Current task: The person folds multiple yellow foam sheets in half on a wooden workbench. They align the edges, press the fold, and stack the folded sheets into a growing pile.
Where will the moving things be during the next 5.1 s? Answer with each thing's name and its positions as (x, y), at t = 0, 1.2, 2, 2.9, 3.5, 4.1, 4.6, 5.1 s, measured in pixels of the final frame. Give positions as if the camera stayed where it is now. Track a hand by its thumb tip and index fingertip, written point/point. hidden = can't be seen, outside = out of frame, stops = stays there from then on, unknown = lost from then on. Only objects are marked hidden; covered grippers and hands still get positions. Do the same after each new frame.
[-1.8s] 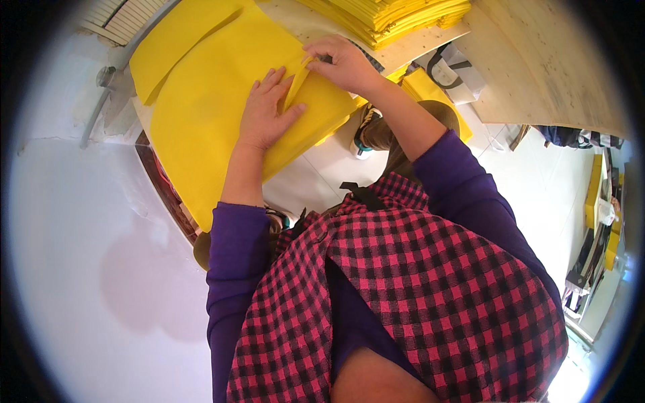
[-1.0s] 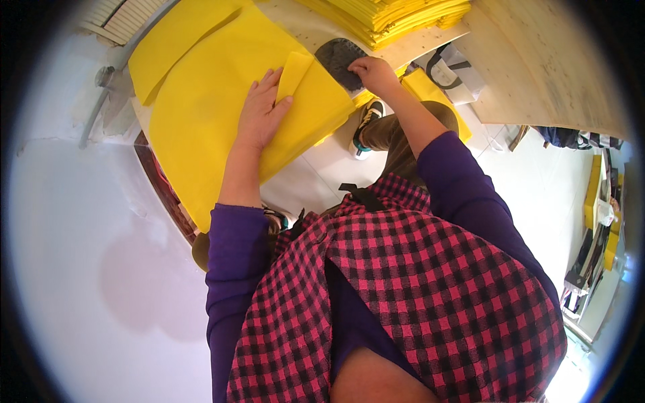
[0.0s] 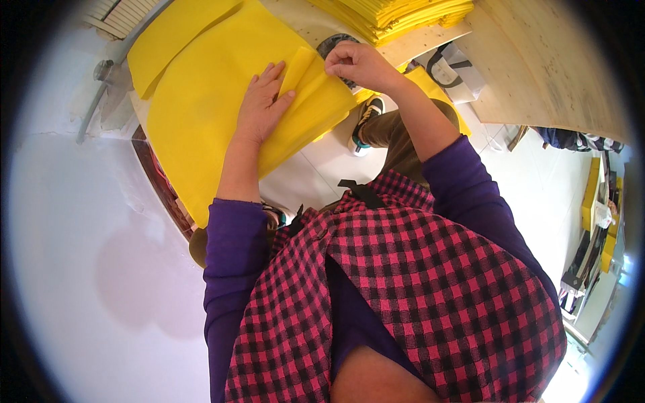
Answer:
right hand: (330, 71)/(329, 68) (304, 45)/(296, 50) (330, 83)/(330, 77) (316, 59)/(310, 62) (320, 50)/(311, 51) (327, 51)/(316, 52) (329, 70)/(315, 59) (323, 76)/(318, 73)

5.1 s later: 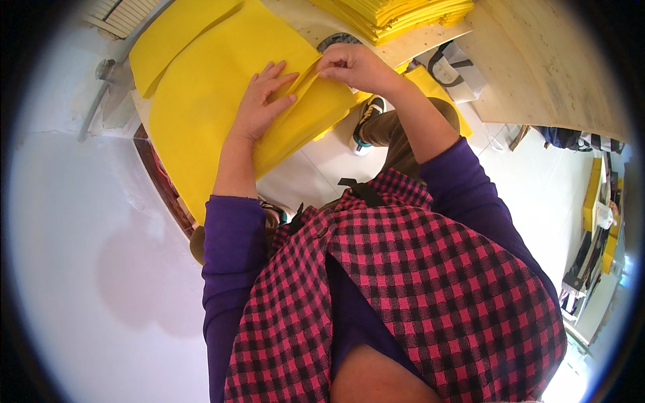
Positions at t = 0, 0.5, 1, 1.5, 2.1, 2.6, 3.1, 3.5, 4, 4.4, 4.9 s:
left hand: (294, 98)/(296, 75) (295, 102)/(293, 76) (285, 82)/(296, 74) (296, 99)/(295, 76) (284, 101)/(281, 88) (281, 95)/(280, 93) (283, 92)/(284, 91) stops
right hand: (323, 74)/(318, 72) (309, 65)/(309, 61) (327, 81)/(316, 63) (308, 76)/(309, 69) (303, 72)/(304, 65) (347, 65)/(355, 64) (347, 69)/(353, 69) (352, 62)/(350, 59) (338, 85)/(336, 77) (332, 75)/(332, 70) (324, 67)/(326, 64)

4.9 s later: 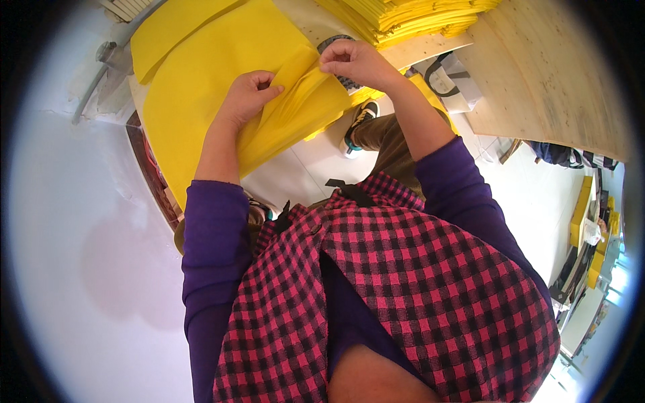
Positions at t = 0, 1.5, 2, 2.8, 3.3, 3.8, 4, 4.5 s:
right hand: (322, 68)/(324, 65) (320, 67)/(321, 66) (320, 65)/(321, 65) (308, 54)/(312, 53) (308, 47)/(310, 46) (334, 91)/(332, 82) (331, 85)/(331, 80) (331, 76)/(332, 75)

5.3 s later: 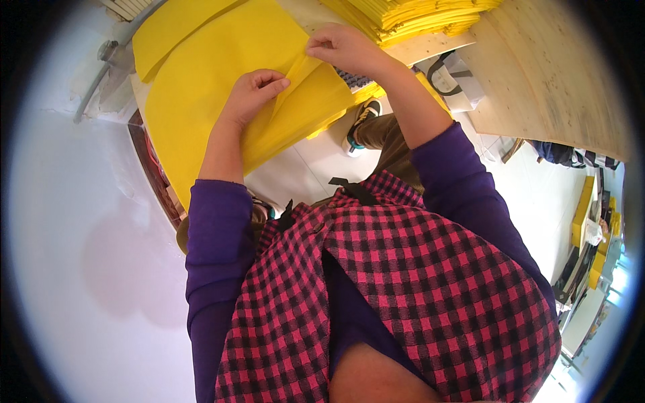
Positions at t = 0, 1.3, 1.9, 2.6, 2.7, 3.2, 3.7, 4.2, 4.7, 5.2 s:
right hand: (308, 53)/(311, 47) (331, 73)/(331, 69) (300, 49)/(303, 43) (342, 84)/(340, 78) (340, 82)/(340, 78) (333, 71)/(333, 67) (321, 60)/(323, 59) (322, 68)/(312, 61) (307, 54)/(305, 54) (342, 53)/(347, 53)

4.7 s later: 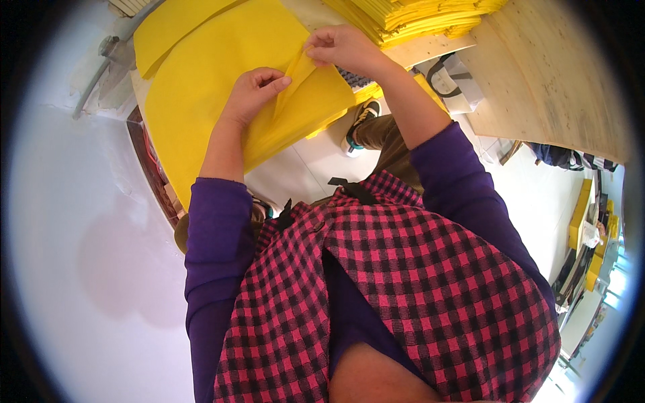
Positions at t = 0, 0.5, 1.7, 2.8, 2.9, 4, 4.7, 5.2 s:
right hand: (310, 53)/(308, 53) (344, 53)/(349, 53) (340, 79)/(340, 76) (341, 82)/(338, 73) (341, 86)/(339, 76) (323, 61)/(326, 60) (307, 35)/(299, 42) (342, 89)/(337, 79)

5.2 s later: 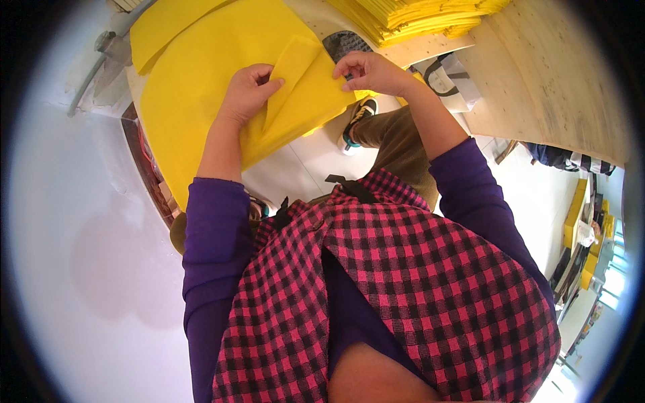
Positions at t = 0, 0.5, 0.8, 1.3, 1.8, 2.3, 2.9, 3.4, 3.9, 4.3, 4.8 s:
left hand: (282, 82)/(284, 78) (282, 81)/(282, 79) (288, 82)/(284, 80) (285, 86)/(282, 85) (288, 91)/(283, 85) (294, 117)/(283, 84) (232, 147)/(227, 114) (175, 181)/(167, 157) (171, 173)/(169, 157) (169, 174)/(167, 162) (164, 164)/(169, 157)
right hand: (341, 87)/(336, 77) (336, 73)/(336, 72) (317, 55)/(321, 53) (323, 56)/(320, 39) (320, 70)/(305, 49) (326, 78)/(315, 66) (320, 67)/(314, 59) (326, 69)/(318, 64) (328, 62)/(322, 56) (328, 55)/(325, 50) (325, 55)/(323, 52)

